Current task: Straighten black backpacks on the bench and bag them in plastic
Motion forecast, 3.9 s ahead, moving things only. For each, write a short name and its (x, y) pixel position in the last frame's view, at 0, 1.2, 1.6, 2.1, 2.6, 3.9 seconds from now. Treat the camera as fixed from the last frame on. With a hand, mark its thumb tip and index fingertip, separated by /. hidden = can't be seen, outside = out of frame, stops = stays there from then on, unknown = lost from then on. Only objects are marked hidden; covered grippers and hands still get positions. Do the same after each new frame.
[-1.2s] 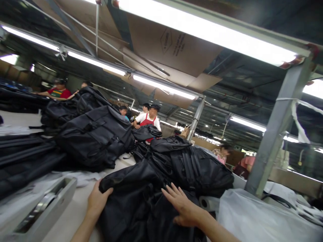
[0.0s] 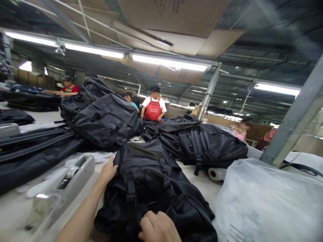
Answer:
black backpack: (150, 195) (156, 208) (154, 209) (151, 212) (151, 214) (154, 219)
left hand: (115, 163)/(113, 153) (155, 222)/(152, 202) (151, 212)/(150, 213) (136, 231)/(134, 241) outside (134, 236)/(141, 241)
right hand: (142, 222)/(145, 234) outside outside (153, 236)/outside (165, 238)/outside (156, 180)/(154, 180)

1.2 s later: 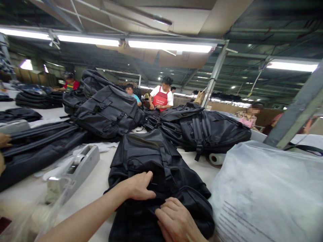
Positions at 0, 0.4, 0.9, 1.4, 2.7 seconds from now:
black backpack: (154, 187) (151, 188) (149, 190) (149, 192) (152, 196)
left hand: (153, 198)/(152, 183) (149, 191)/(148, 191) (136, 205)/(134, 212) (139, 223)/(139, 225) (134, 209)/(141, 213)
right hand: (163, 217)/(157, 221) (159, 213)/(160, 222) (151, 208)/(155, 215) (161, 210)/(154, 219) (153, 164)/(152, 163)

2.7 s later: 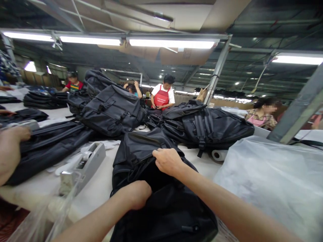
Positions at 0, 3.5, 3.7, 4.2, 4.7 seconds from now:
black backpack: (156, 188) (148, 159) (143, 166) (140, 171) (140, 169)
small translucent plastic bag: hidden (196, 136) (175, 156) (160, 174) (159, 172)
left hand: (140, 200)/(147, 204) (144, 158)/(145, 162) (142, 159)/(146, 162) (136, 158)/(148, 165) (148, 168)/(149, 170)
right hand: (157, 159)/(156, 159) (204, 133)/(200, 135) (178, 143)/(175, 145) (162, 167)/(162, 164) (160, 151)/(159, 151)

